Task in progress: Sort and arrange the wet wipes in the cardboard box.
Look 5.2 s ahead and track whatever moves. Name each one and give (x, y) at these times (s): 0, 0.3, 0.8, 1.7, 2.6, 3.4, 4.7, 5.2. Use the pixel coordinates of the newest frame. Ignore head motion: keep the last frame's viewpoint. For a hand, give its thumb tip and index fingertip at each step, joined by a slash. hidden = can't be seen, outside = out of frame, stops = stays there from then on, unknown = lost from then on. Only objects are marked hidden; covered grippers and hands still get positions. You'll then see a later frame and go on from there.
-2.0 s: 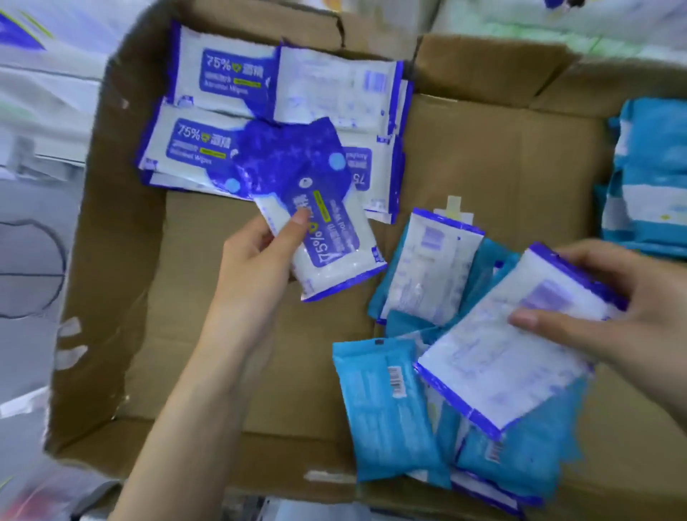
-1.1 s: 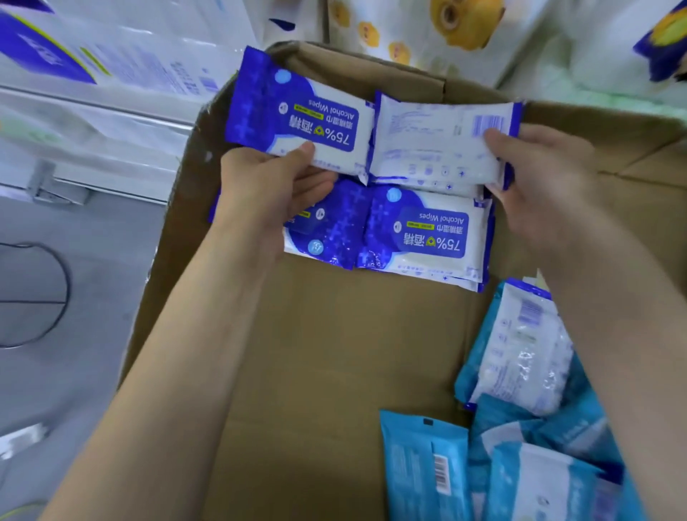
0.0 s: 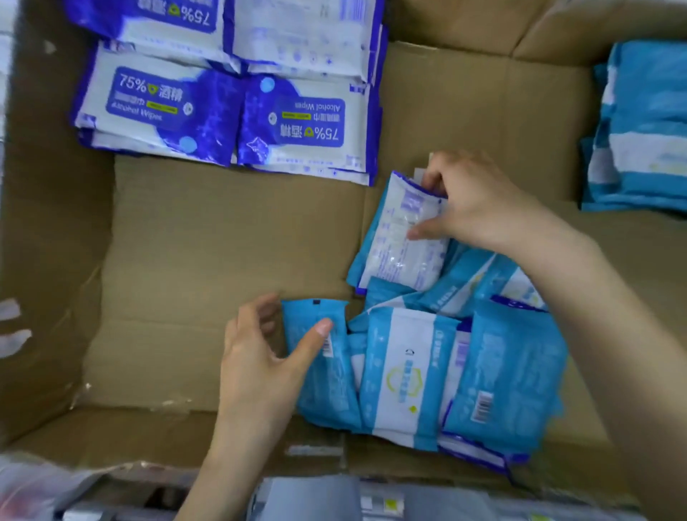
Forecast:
teal wet wipes pack: (324, 363) (321, 343) (293, 328) (601, 119) (635, 79) (667, 84) stops
teal wet wipes pack: (408, 376) (408, 376) (408, 380) outside outside stops
teal wet wipes pack: (507, 376) (507, 376) (507, 376) (507, 376) (507, 376) (507, 376) (602, 318) outside
teal wet wipes pack: hidden hidden (538, 265) (538, 265) (538, 265) (538, 265) (544, 252) (678, 142)
left hand: (340, 318)/(284, 292) (356, 340)/(303, 329) (309, 343)/(301, 337) outside outside (664, 207)/(607, 189) (556, 212)/(522, 231) outside/(638, 136)
right hand: (400, 239)/(422, 188) (421, 224)/(432, 173) (407, 380)/(423, 327) outside outside outside/(664, 250) (658, 292)/(667, 291) outside

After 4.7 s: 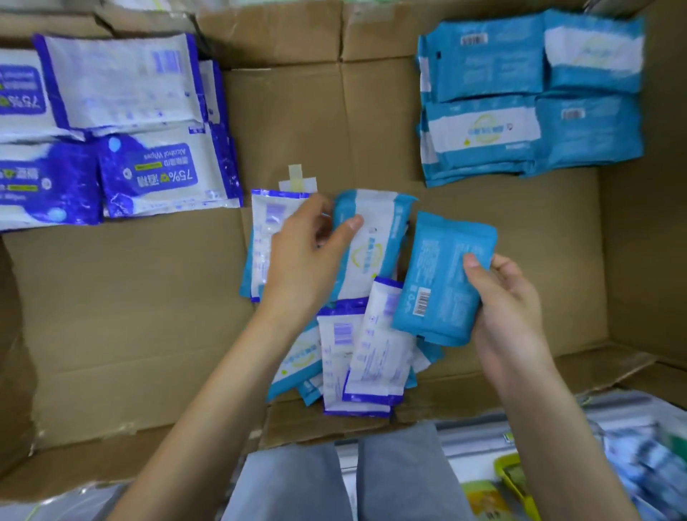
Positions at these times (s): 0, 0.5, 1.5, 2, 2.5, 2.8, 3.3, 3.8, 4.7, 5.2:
teal wet wipes pack: (444, 279) (586, 136) (578, 123) stops
teal wet wipes pack: (367, 245) (472, 123) (483, 134) stops
blue and white alcohol wipes pack: (383, 342) (383, 342) (413, 328) (432, 315) (465, 283) (350, 234) (192, 160) (168, 166) (146, 167) (146, 167)
blue and white alcohol wipes pack: (339, 360) (339, 360) (339, 360) (353, 356) (341, 349) (150, 287) (21, 184) (7, 189) stops
blue and white alcohol wipes pack: (270, 236) (270, 236) (270, 236) (270, 236) (270, 236) (270, 236) (270, 236) (270, 236) (287, 234) (260, 308)
left hand: (361, 214)/(335, 237) (463, 124)/(440, 124) (370, 221)/(347, 217) (361, 336)/(314, 333) (334, 332)/(324, 330) (99, 306)/(111, 309) outside outside/(34, 230) (280, 244)/(269, 242) (246, 307)/(245, 311)
right hand: (467, 254)/(471, 252) (620, 132)/(612, 131) (457, 307)/(465, 269) (451, 326)/(474, 303) (507, 289)/(493, 272) (376, 254)/(375, 243) (188, 170)/(193, 165) (188, 156)/(226, 152) (352, 266)/(369, 246) (364, 355)/(388, 306)

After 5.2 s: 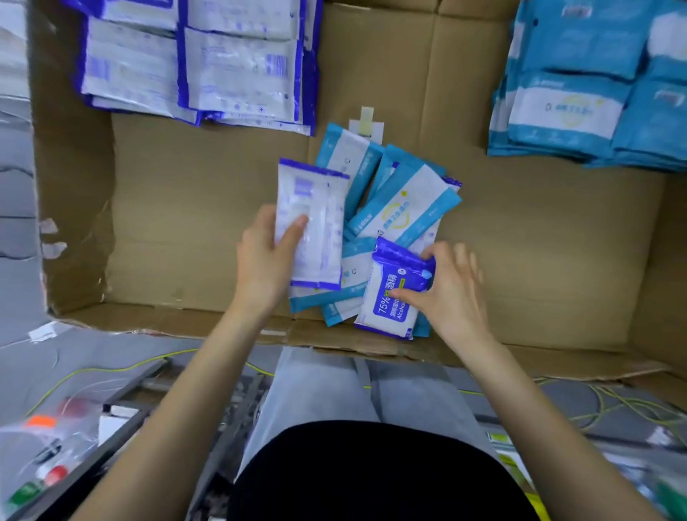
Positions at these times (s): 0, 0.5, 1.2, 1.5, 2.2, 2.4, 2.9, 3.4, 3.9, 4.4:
blue and white alcohol wipes pack: (311, 223) (241, 157) outside outside outside stops
blue and white alcohol wipes pack: (395, 288) (393, 242) outside (275, 1) outside stops
teal wet wipes pack: (349, 159) (349, 159) (349, 159) (349, 159) (349, 159) (349, 159) (348, 166) (436, 130) (546, 118) (568, 118)
teal wet wipes pack: (403, 204) (403, 204) (403, 204) (403, 204) (403, 204) (403, 204) (393, 215) (629, 156) outside (686, 125)
left hand: (304, 215)/(300, 221) (224, 156)/(230, 146) outside outside (190, 78)/(196, 100) (284, 172)/(278, 171) (336, 170)/(332, 169) (429, 127)/(430, 115) (568, 133)/(548, 115) (590, 128)/(562, 145)
right hand: (389, 294)/(422, 258) (393, 243)/(403, 225) outside (273, 4)/outside (357, 76)/(373, 66) (403, 159)/(429, 134) (388, 210)/(409, 202) (642, 141)/(661, 125) outside outside

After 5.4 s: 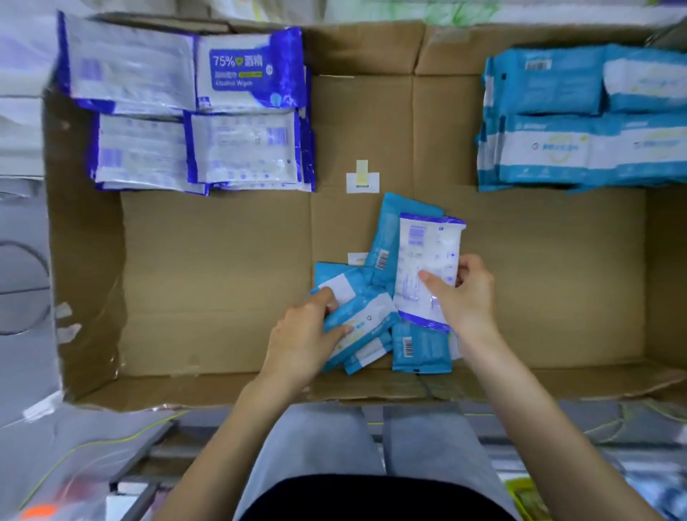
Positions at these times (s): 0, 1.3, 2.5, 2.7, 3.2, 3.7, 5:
teal wet wipes pack: (357, 322) (332, 249) (550, 71) (561, 71) (556, 85) (556, 85) hidden
teal wet wipes pack: (421, 347) (411, 327) (673, 70) (673, 70) (662, 90) (662, 90) hidden
blue and white alcohol wipes pack: (426, 271) (478, 281) stops
teal wet wipes pack: (391, 236) (391, 236) (391, 236) (391, 236) (391, 236) (406, 239) (561, 62)
teal wet wipes pack: hidden (446, 329) (446, 329) (446, 329) (446, 329) (419, 319) (675, 78)
left hand: (352, 323)/(331, 314) (318, 238)/(323, 254) (588, 86)/(569, 96) (587, 65)/(564, 73) (387, 245)/(368, 243) (410, 253)/(380, 235) (546, 58)/(531, 50)
right hand: (421, 272)/(443, 267) (409, 341)/(417, 327) (665, 79)/(667, 94) (681, 76)/(681, 97) (485, 261)/(500, 264) (409, 319)/(443, 290) outside

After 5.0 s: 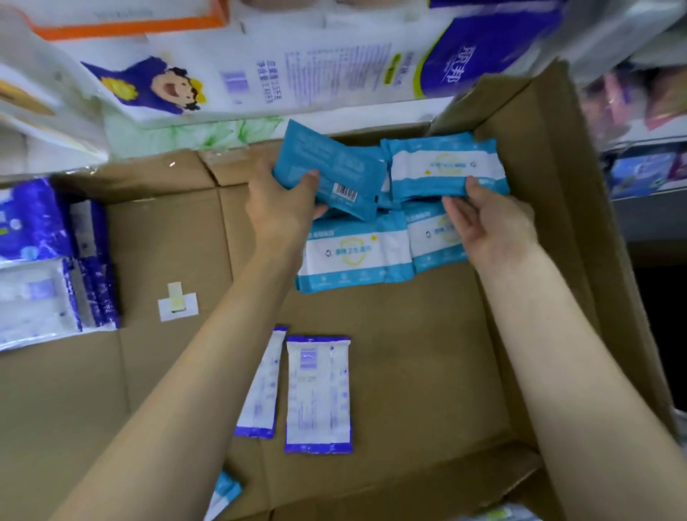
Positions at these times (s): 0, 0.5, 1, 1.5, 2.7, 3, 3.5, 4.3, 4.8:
blue and white alcohol wipes pack: (319, 394) (319, 394) (319, 394) (319, 394) (319, 394) (319, 394) (319, 394) (177, 381) outside
teal wet wipes pack: (444, 169) (441, 162) (441, 153) stops
teal wet wipes pack: (222, 494) (222, 494) (222, 494) (184, 470) (466, 233) (456, 220) (457, 214) stops
teal wet wipes pack: (143, 422) (143, 422) (143, 422) (157, 445) (335, 251) (349, 248) stops
blue and white alcohol wipes pack: (263, 385) (263, 385) (263, 385) (263, 385) (263, 385) (263, 385) (263, 385) (22, 444) outside
left hand: (314, 171)/(295, 168) (332, 184)/(276, 173) (146, 383)/(129, 372) (158, 460)/(145, 463) (326, 267)/(315, 247) (340, 260)/(296, 250) (243, 336)/(211, 332) (30, 420)/(27, 425) outside
right hand: (459, 177)/(466, 178) (464, 169)/(473, 189) (276, 390)/(284, 384) (166, 475)/(198, 434) (469, 246)/(474, 236) (457, 225)/(478, 244) (373, 333)/(383, 350) (184, 365)/(183, 355) outside

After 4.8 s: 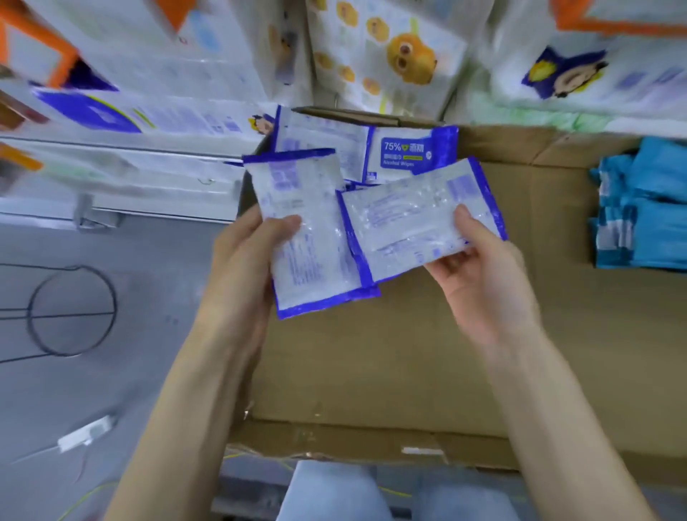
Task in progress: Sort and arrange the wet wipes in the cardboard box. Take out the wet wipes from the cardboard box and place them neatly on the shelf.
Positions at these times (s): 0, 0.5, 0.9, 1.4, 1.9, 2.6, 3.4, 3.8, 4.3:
blue and white alcohol wipes pack: (422, 220) outside hidden hidden hidden hidden outside outside outside
blue and white alcohol wipes pack: (309, 232) outside hidden hidden hidden outside outside outside outside
left hand: (297, 225)/(313, 209) outside/(420, 392) unknown

